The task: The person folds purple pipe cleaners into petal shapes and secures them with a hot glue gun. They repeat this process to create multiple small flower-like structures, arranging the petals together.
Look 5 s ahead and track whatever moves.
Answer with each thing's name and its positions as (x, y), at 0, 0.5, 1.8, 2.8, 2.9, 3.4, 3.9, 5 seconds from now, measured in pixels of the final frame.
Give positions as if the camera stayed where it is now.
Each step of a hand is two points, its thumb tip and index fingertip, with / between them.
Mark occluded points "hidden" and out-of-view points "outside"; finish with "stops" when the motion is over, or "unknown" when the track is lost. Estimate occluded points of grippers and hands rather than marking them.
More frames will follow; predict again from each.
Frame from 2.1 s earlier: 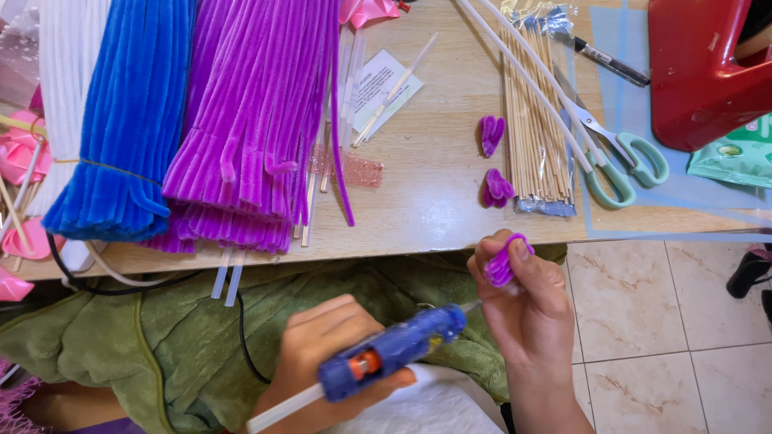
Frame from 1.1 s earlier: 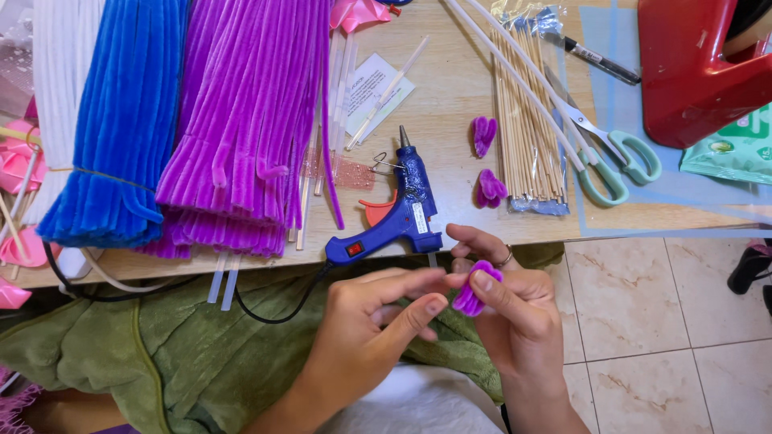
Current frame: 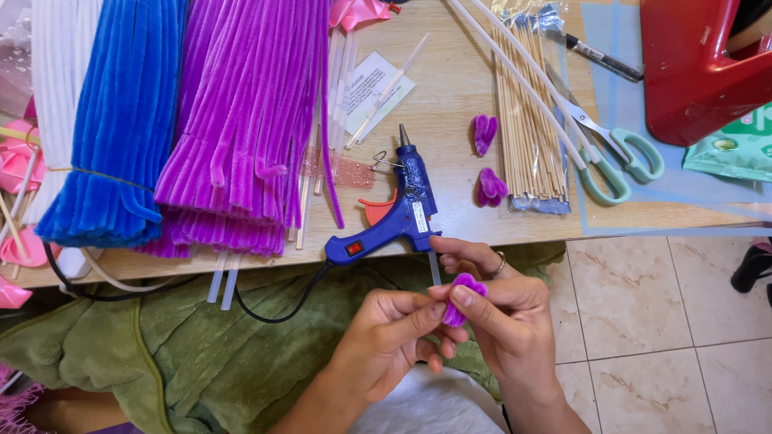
folded purple pipe cleaner petal: (462, 299) (461, 299) (447, 291) (428, 335) (423, 334) (441, 347) (447, 343) (434, 330)
left hand: (443, 310)/(458, 321) (461, 340)/(458, 321) (439, 316)/(430, 312) (430, 342)/(432, 328) (426, 341)/(427, 328) (442, 354)/(443, 344) (458, 344)/(444, 324) (444, 337)/(445, 325)
right hand: (456, 291)/(438, 283) (450, 290)/(438, 283) (433, 311)/(427, 296) (433, 349)/(423, 337) (431, 353)/(421, 347) (431, 365)/(427, 377) (450, 355)/(436, 337) (430, 359)/(422, 367)

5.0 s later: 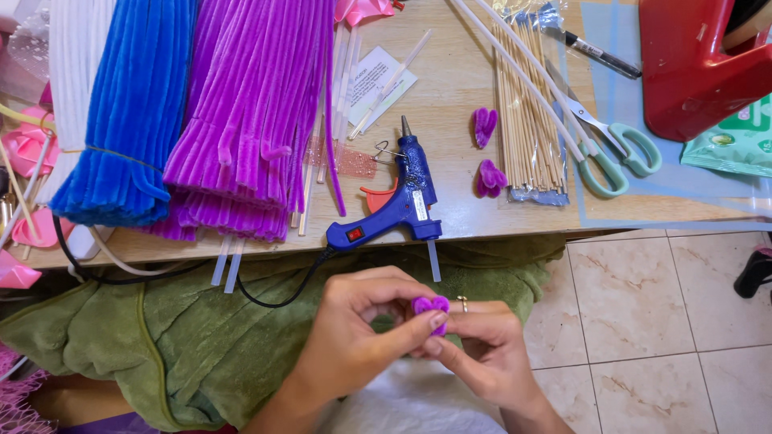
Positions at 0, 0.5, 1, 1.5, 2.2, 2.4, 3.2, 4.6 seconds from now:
blue hot glue gun: (409, 200) (409, 200) (412, 196) (414, 294) (409, 317) (412, 321) (410, 325) (394, 201)
folded purple pipe cleaner petal: (432, 312) (437, 290) (495, 260) (504, 231) (496, 234) (494, 234) (493, 238) (502, 241)
left hand: (441, 318)/(443, 307) (452, 299)/(447, 286) (386, 234)/(387, 184) (444, 322)/(401, 287) (447, 343)/(385, 312) (448, 345)/(384, 314) (448, 354)/(380, 321) (392, 244)/(376, 195)
right hand: (428, 340)/(420, 350) (438, 314)/(430, 296) (493, 279)/(493, 246) (504, 244)/(495, 233) (495, 243)/(488, 238) (494, 243)/(488, 237) (496, 246)/(483, 238) (503, 254)/(494, 243)

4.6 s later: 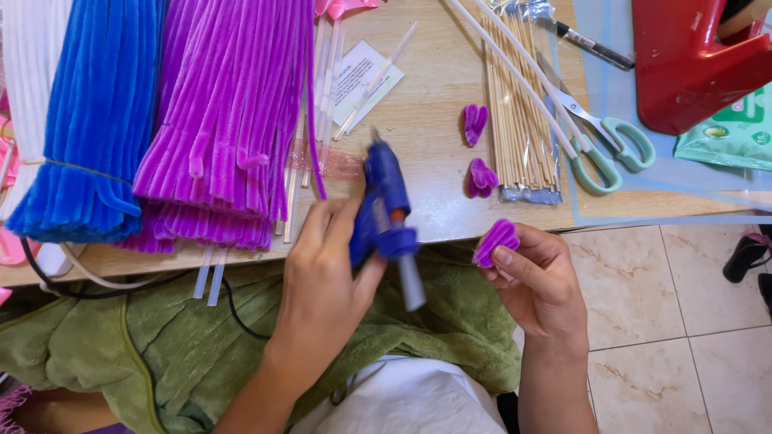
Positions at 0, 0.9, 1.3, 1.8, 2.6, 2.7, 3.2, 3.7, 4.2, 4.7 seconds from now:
blue hot glue gun: (384, 205) (394, 187) (394, 187) (390, 186) (404, 179) stops
folded purple pipe cleaner petal: (496, 242) (465, 285) (454, 290) (318, 298) (388, 280) (401, 281) (419, 294) (418, 278) (408, 281) (417, 282)
left hand: (383, 249)/(364, 200) (444, 306)/(454, 311) (444, 312)/(444, 311) (326, 318)/(327, 310) (380, 307)/(389, 310) (395, 310)/(402, 318) (409, 322)/(399, 337) (380, 334)/(399, 312) (409, 315)/(411, 291) (403, 313)/(412, 310)
right hand: (496, 257)/(487, 245) (461, 299)/(459, 292) (444, 305)/(446, 299) (383, 282)/(351, 234) (414, 303)/(398, 266) (409, 303)/(404, 293) (415, 322)/(411, 310) (418, 300)/(411, 295) (411, 305)/(408, 303) (441, 311)/(426, 231)

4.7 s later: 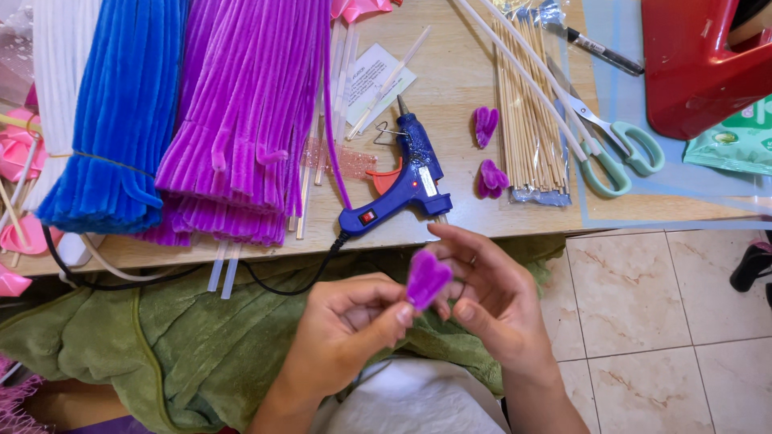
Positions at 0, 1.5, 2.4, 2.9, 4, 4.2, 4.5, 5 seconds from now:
folded purple pipe cleaner petal: (426, 280) (442, 279) (431, 302) (433, 302) (453, 286) (454, 287) (472, 295) (451, 285)
left hand: (412, 311)/(421, 307) (426, 313)/(418, 303) (427, 308)/(430, 293) (445, 303)/(448, 296) (446, 295)/(438, 270) (444, 282)/(444, 273) (461, 296)/(466, 284) (438, 297)/(447, 288)
right hand: (450, 307)/(435, 229) (426, 312)/(421, 295) (425, 313)/(425, 310) (437, 304)/(431, 311) (438, 308)/(435, 287) (436, 309)/(427, 297) (454, 308)/(433, 310) (443, 306)/(435, 316)

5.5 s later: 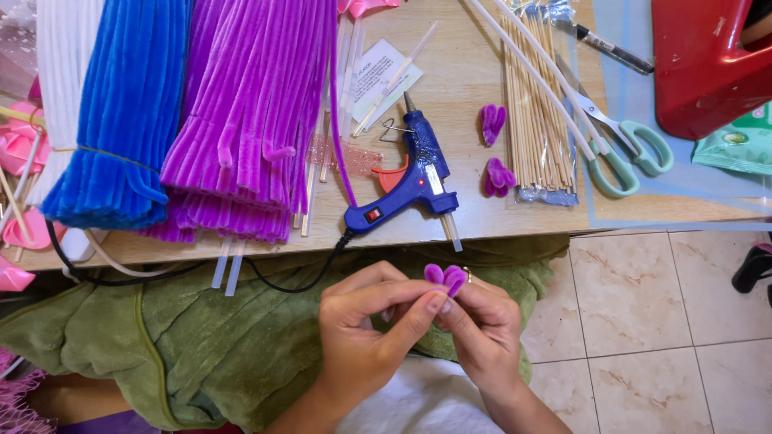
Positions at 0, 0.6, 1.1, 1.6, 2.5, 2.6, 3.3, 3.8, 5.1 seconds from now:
folded purple pipe cleaner petal: (445, 280) (443, 279) (440, 273) (444, 279) (432, 257) (433, 256) (437, 253) (435, 249) (443, 253)
left hand: (439, 295)/(445, 287) (432, 293)/(444, 290) (438, 287)/(432, 274) (428, 286)/(437, 278) (426, 276)/(443, 270) (425, 274)/(441, 266) (428, 268)/(443, 263) (426, 265)/(441, 262) (432, 271)/(451, 259)
right hand: (440, 298)/(437, 317) (440, 300)/(437, 322) (438, 294)/(420, 302) (412, 318)/(407, 325) (446, 268)/(450, 255) (444, 271)/(445, 262) (451, 257)/(453, 253) (447, 257)/(455, 250) (450, 272)/(462, 254)

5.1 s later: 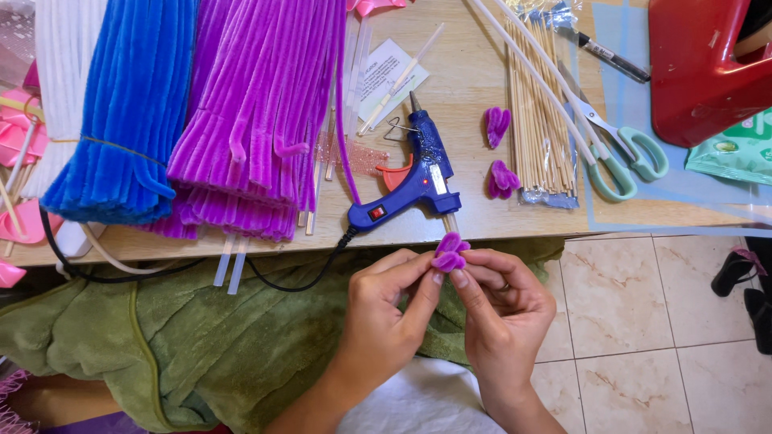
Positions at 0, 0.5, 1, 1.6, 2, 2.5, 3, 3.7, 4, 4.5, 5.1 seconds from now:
folded purple pipe cleaner petal: (450, 253) (448, 251) (451, 266) (458, 278) (455, 273) (455, 271) (460, 280) (468, 290) (472, 292) (468, 278) (462, 264)
left hand: (440, 271)/(458, 260) (437, 264)/(453, 247) (437, 277)/(455, 268) (441, 281)/(459, 272) (448, 287)/(463, 280) (449, 289)/(464, 283) (454, 296)/(468, 306) (457, 307)/(456, 336) (461, 309)/(460, 340) (461, 292)/(475, 286) (453, 279)/(468, 282)
right hand: (455, 272)/(467, 255) (458, 262)/(470, 243) (473, 257)/(449, 246) (477, 268)/(469, 268) (475, 276)/(454, 241) (462, 273)/(462, 270) (473, 294)/(456, 281) (479, 308)/(468, 297) (480, 309)/(468, 298) (479, 285)/(469, 258) (483, 271)/(460, 247)

